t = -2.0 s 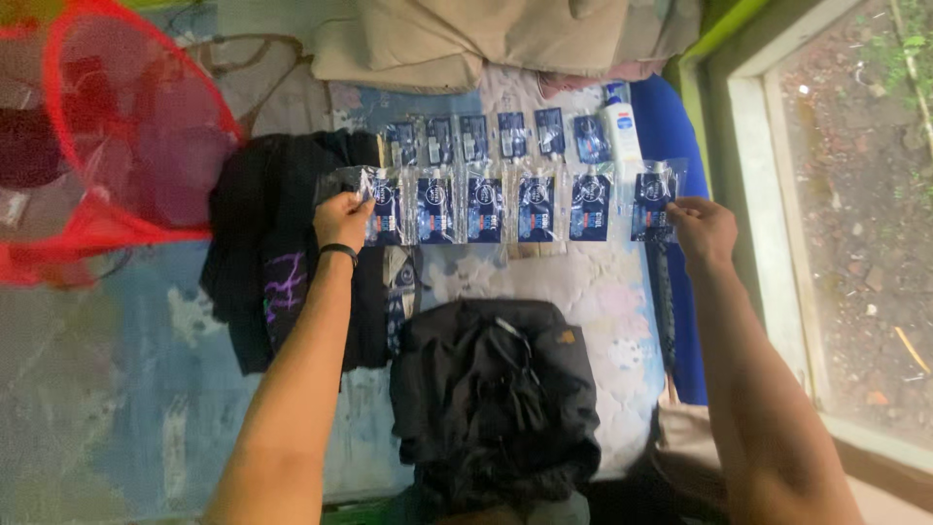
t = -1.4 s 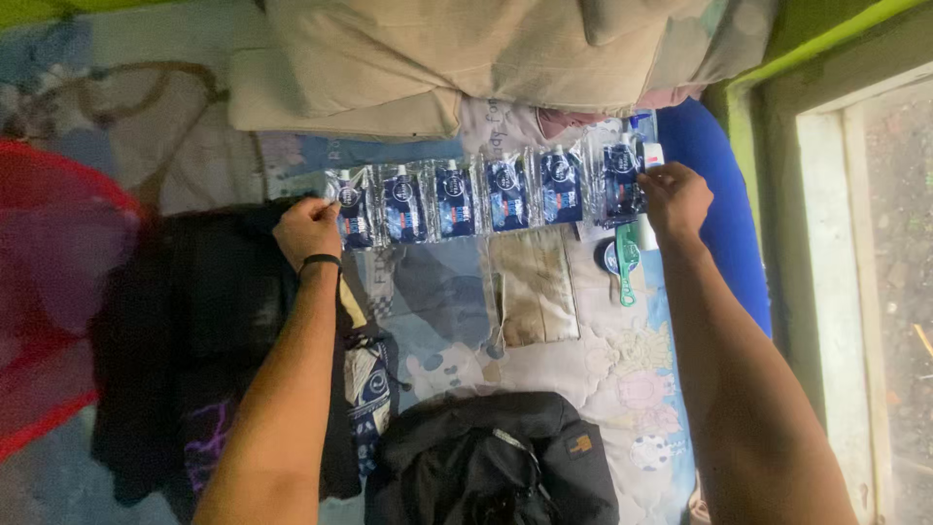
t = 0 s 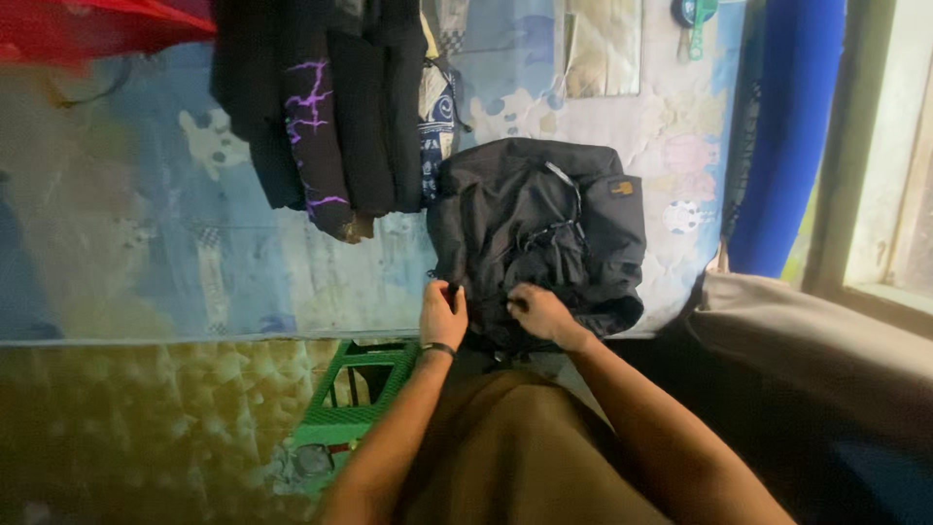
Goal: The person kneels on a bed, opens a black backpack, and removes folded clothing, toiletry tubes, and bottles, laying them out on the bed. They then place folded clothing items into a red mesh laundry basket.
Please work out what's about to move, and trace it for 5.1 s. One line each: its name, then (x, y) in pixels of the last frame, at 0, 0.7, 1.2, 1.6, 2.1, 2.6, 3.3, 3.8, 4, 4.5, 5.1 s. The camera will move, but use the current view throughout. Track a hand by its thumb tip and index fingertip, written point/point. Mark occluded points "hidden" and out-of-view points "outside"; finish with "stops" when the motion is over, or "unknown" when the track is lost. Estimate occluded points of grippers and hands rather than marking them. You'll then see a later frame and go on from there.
black backpack: (539, 245) (537, 274) (540, 266) (536, 259) (518, 273) stops
loose blue spouted pouches: hidden hidden hidden hidden (400, 322) (416, 379) (457, 420) (514, 431) (523, 431) (545, 442) (514, 399)
left hand: (457, 294)/(445, 286) (457, 280)/(458, 270) (467, 274)/(463, 283) (447, 290)/(446, 295) (390, 327)/(405, 323) (414, 398)/(396, 370) (450, 446)/(437, 413) (477, 438)/(450, 438) (489, 444)/(460, 443) (506, 467)/(465, 445) (513, 441)/(516, 410)
right hand: (509, 306)/(509, 295) (486, 361)/(484, 349) (441, 272)/(436, 264) (452, 277)/(448, 267) (445, 306)/(435, 300) (471, 379)/(465, 364) (528, 402)/(524, 387) (535, 453)/(519, 426) (538, 444)/(523, 421) (546, 456)/(530, 418) (535, 416)/(557, 361)

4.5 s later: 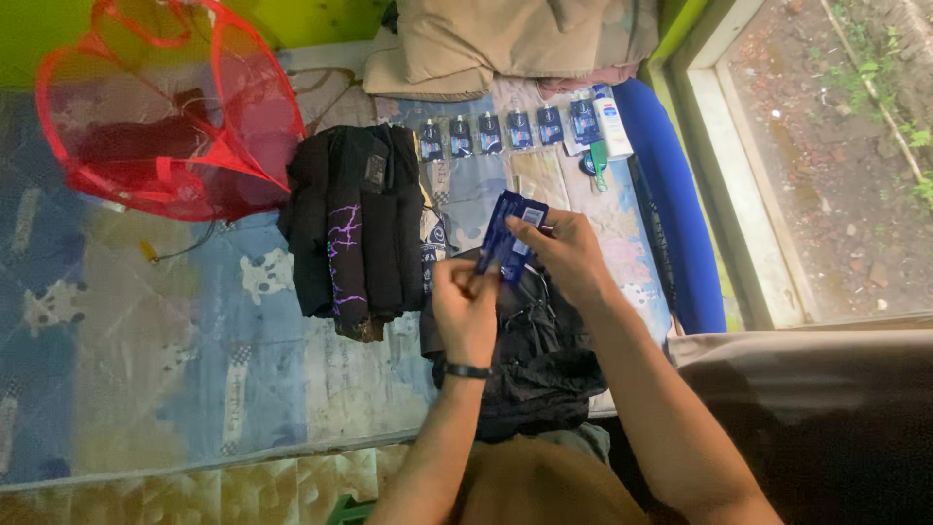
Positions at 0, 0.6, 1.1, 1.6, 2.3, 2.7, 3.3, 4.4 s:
loose blue spouted pouches: (512, 235) (496, 229) (510, 242) (507, 252) (499, 256) (500, 256) (560, 179) (557, 128)
left hand: (496, 263)/(474, 264) (497, 246)/(498, 238) (501, 255)/(484, 247) (500, 272)/(476, 270) (487, 253)/(483, 244) (484, 229)/(481, 236) (556, 191)/(552, 170) (551, 138)/(541, 128)
right hand: (510, 222)/(503, 225) (506, 232)/(515, 216) (495, 260)/(494, 256) (501, 236)/(509, 249) (510, 227)/(508, 233) (507, 232)/(504, 234) (576, 179)/(579, 171) (573, 128)/(573, 119)

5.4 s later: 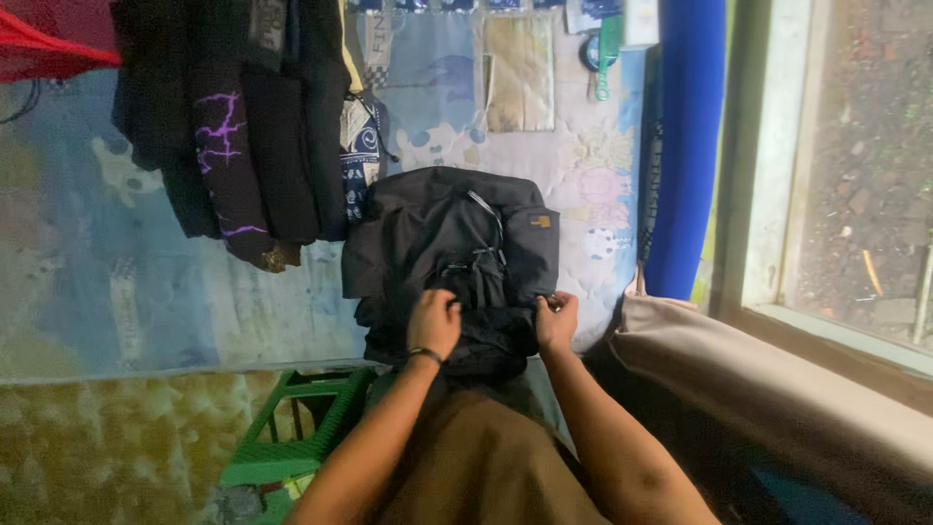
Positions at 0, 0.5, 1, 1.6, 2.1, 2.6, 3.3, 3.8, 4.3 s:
black backpack: (453, 270) (451, 268) (437, 270) (445, 274) (434, 274) (429, 274) (444, 276) (436, 274) (436, 274)
orange and teal tube: hidden hidden hidden hidden hidden hidden (536, 297) (568, 283) (538, 277)
left hand: (456, 306)/(450, 296) (498, 307)/(499, 285) (518, 298)/(515, 284) (534, 298)/(531, 292) (519, 306)/(526, 298) (516, 315)/(518, 311) (518, 315)/(532, 293) (582, 320)/(577, 306) (531, 333)/(557, 332)
right hand: (541, 297)/(557, 294) (512, 287)/(526, 280) (522, 289)/(534, 291) (560, 289)/(570, 290) (544, 309)/(543, 301) (532, 282)/(543, 279) (566, 307)/(558, 302) (601, 341)/(612, 336) (571, 370)/(552, 350)

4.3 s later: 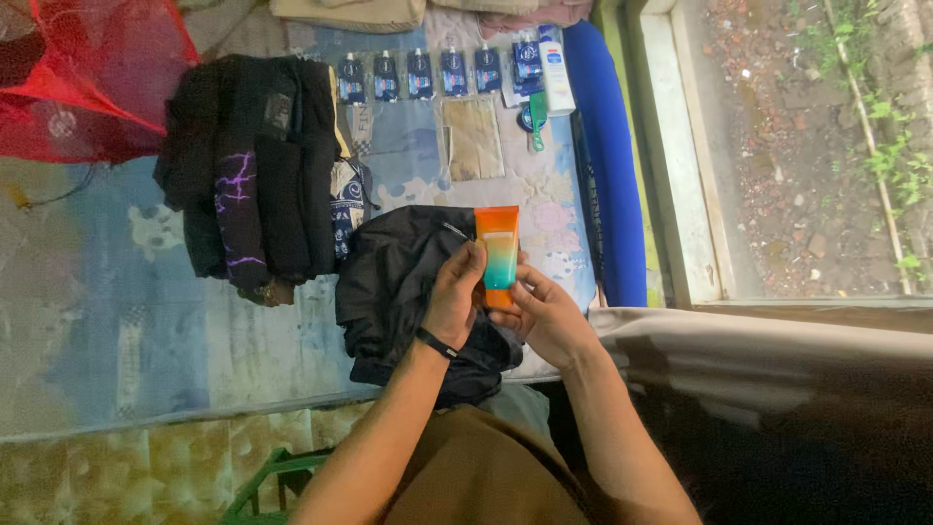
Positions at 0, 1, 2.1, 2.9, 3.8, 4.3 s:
black backpack: (426, 302) (426, 302) (426, 302) (432, 284) (433, 273) (429, 280)
orange and teal tube: (497, 255) (488, 143) (487, 100) stops
white tube with orange cap: hidden hidden hidden hidden (522, 270) (529, 234)
left hand: (478, 252)/(500, 255) (495, 158)/(482, 154) (470, 173)/(471, 177) (502, 281)/(509, 263) (505, 287)/(502, 265) (523, 263)/(522, 254)
right hand: (515, 285)/(501, 277) (486, 158)/(497, 149) (546, 193)/(542, 198) (510, 265)/(518, 260) (520, 277)/(526, 269) (543, 224)/(546, 216)

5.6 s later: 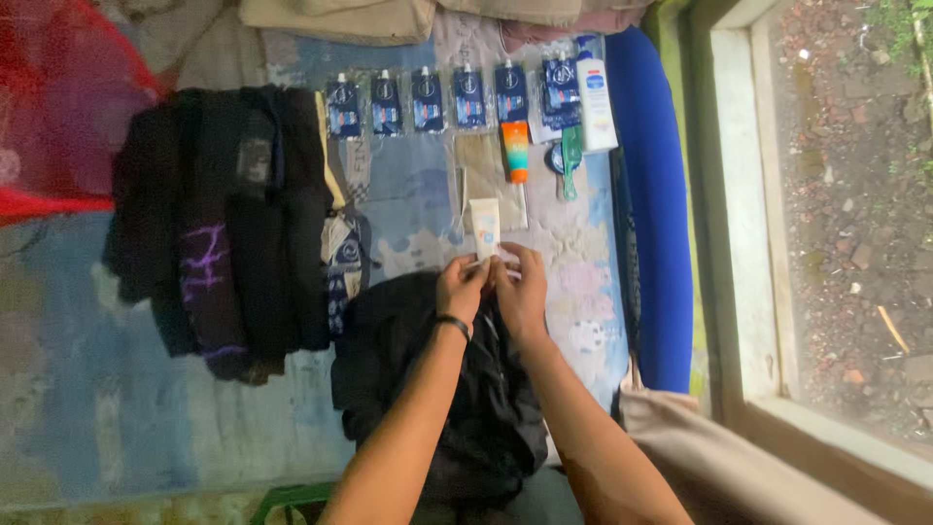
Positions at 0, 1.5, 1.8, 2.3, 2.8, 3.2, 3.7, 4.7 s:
white tube with orange cap: (485, 230) (484, 144) stops
blue disposable razor: hidden hidden hidden hidden (579, 414) (597, 466) (557, 459) (515, 214)
left hand: (487, 263)/(483, 259) (529, 426)/(530, 412) (529, 441)/(525, 416) (526, 454)/(517, 425) (544, 451)/(546, 413) (586, 484)/(576, 463) (549, 456)/(557, 439) (518, 231)/(512, 226)
right hand: (497, 261)/(503, 248) (533, 420)/(536, 394) (537, 384)/(548, 372) (531, 383)/(543, 378) (564, 409)/(568, 406) (596, 457)/(584, 438) (587, 442)/(566, 443) (511, 235)/(518, 234)

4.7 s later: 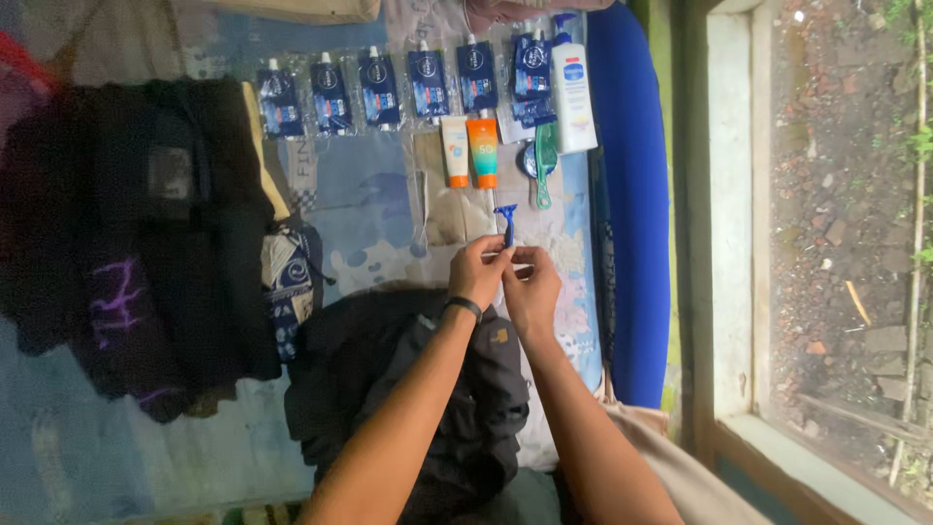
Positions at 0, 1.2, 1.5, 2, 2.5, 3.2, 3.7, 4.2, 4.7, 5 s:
black backpack: (408, 404) (408, 404) (408, 404) (412, 373) (419, 380) (414, 402) stops
blue disposable razor: (509, 233) (439, 140) stops
small white bottle with green cap: hidden hidden hidden hidden hidden (556, 452) outside outside (442, 395) (418, 266)
left hand: (512, 249)/(504, 240) (464, 245)/(461, 247) (514, 374)/(502, 375) (504, 412)/(497, 410) (508, 418)/(498, 415) (544, 477)/(535, 422) outside outside (446, 399)/(437, 382) (417, 270)/(414, 263)
right hand: (505, 258)/(512, 255) (497, 219)/(498, 217) (552, 366)/(554, 366) (511, 400)/(512, 376) (516, 366)/(519, 373) (575, 466)/(579, 446) outside outside (463, 422)/(458, 396) (426, 283)/(431, 261)

